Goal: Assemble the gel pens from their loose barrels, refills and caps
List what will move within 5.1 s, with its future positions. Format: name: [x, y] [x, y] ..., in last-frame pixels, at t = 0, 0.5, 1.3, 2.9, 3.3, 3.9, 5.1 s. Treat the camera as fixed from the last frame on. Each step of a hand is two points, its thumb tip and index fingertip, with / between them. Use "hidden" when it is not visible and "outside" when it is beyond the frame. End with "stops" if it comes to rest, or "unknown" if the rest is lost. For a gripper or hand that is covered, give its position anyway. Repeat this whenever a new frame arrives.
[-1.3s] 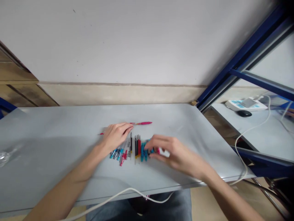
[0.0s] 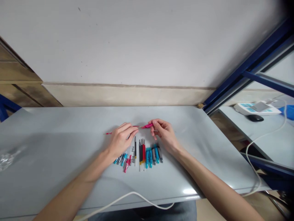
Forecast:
clear pen barrel with pink clicker: [119, 130] [119, 131] [126, 132] [121, 141] [117, 143] [136, 127] [136, 128]
pink pen grip cap: [148, 126] [145, 127] [144, 133] [135, 140] [129, 144] [149, 128] [149, 128]
left hand: [137, 130]/[139, 131] [136, 130]/[139, 130] [132, 135]/[146, 126] [126, 149]/[128, 146] [119, 146]/[118, 147] [140, 126]/[140, 128] [139, 131]/[139, 128]
right hand: [154, 120]/[149, 125] [150, 125]/[147, 124] [145, 135]/[139, 134] [137, 140]/[133, 139] [131, 144]/[127, 143] [152, 123]/[152, 134] [149, 126]/[150, 128]

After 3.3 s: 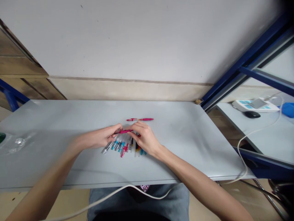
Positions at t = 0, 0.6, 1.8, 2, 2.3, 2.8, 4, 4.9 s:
clear pen barrel with pink clicker: [116, 133] [133, 118] [133, 120] [135, 120] [135, 119] [137, 119] [138, 119] [136, 121]
pink pen grip cap: [126, 131] [144, 118] [145, 119] [145, 119] [144, 119] [148, 119] [149, 120] [149, 123]
left hand: [117, 135]/[116, 136] [137, 117]/[137, 119] [136, 122]/[136, 120] [135, 120]/[136, 120] [136, 121]/[137, 120] [137, 122]/[137, 122] [136, 121]/[136, 122] [131, 120]/[133, 122]
right hand: [128, 132]/[124, 132] [147, 114]/[148, 125] [145, 117]/[146, 119] [147, 115]/[150, 125] [147, 116]/[147, 121] [150, 113]/[156, 124] [151, 114]/[158, 124] [149, 123]/[152, 124]

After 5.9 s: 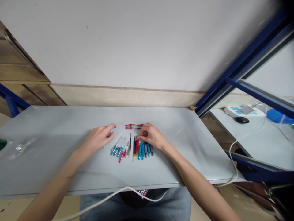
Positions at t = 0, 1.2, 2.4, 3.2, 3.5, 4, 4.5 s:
clear pen barrel with black clicker: [109, 138] [124, 126] [128, 127] [128, 129] [128, 129] [129, 128] hidden
red ink refill: [138, 147] [139, 141] [138, 126] [135, 127] [135, 128] [135, 127] hidden
left hand: [111, 132]/[116, 129] [129, 125]/[131, 124] [131, 128]/[135, 126] [133, 128]/[135, 128] [134, 129]/[135, 129] [131, 126]/[131, 129] [131, 127]/[130, 130]
right hand: [138, 137]/[144, 137] [144, 133]/[143, 138] [143, 125]/[142, 126] [139, 127]/[138, 128] [138, 127]/[137, 129] [136, 130]/[138, 132] [125, 160]/[128, 150]

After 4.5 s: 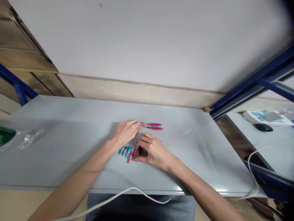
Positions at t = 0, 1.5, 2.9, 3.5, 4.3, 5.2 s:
small metal pen spring: hidden hidden hidden [140, 146] [152, 127] [151, 129]
right hand: [134, 161]/[137, 150] [137, 151]/[137, 150] [136, 154]/[137, 150] [139, 149]/[140, 146] [154, 126]/[154, 126] [156, 124]/[156, 117]

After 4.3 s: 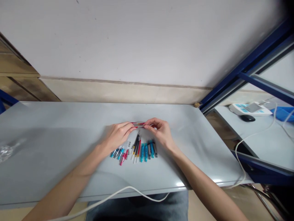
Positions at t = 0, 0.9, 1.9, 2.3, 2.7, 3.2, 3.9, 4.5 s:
gray pen grip cap: [155, 149] [155, 149] [166, 119] [149, 121] [148, 123] [142, 126] [144, 127] [144, 128]
left hand: [135, 127]/[135, 130] [136, 129]/[137, 130] [133, 127]/[131, 130] [133, 127]/[132, 130] [133, 126]/[132, 129] [131, 128]/[140, 123] [136, 129]/[139, 125] [136, 129]/[139, 127]
right hand: [145, 125]/[145, 125] [147, 123]/[146, 116] [164, 109]/[163, 124] [153, 117]/[149, 120] [151, 118]/[148, 122] [144, 127]/[141, 125] stops

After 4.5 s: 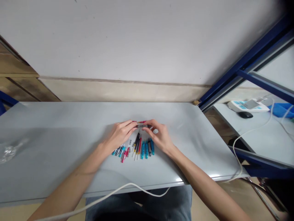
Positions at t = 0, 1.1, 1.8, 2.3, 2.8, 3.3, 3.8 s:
clear pen barrel with black clicker: [133, 126] [133, 127] [134, 127] [126, 119] [128, 122] [134, 126] [133, 127]
gray pen grip cap: [144, 126] [143, 126] [143, 127] [135, 114] [138, 117] [145, 126] [149, 127]
left hand: [136, 128]/[139, 126] [137, 127]/[138, 127] [137, 127]/[138, 128] [128, 120]/[129, 119] [131, 122]/[132, 121] [136, 127]/[137, 126] [135, 126]/[136, 125]
right hand: [144, 127]/[142, 124] [144, 123]/[147, 132] [145, 121]/[151, 133] [142, 128]/[138, 133] [141, 130]/[139, 136] [144, 128]/[141, 123] [151, 126]/[147, 126]

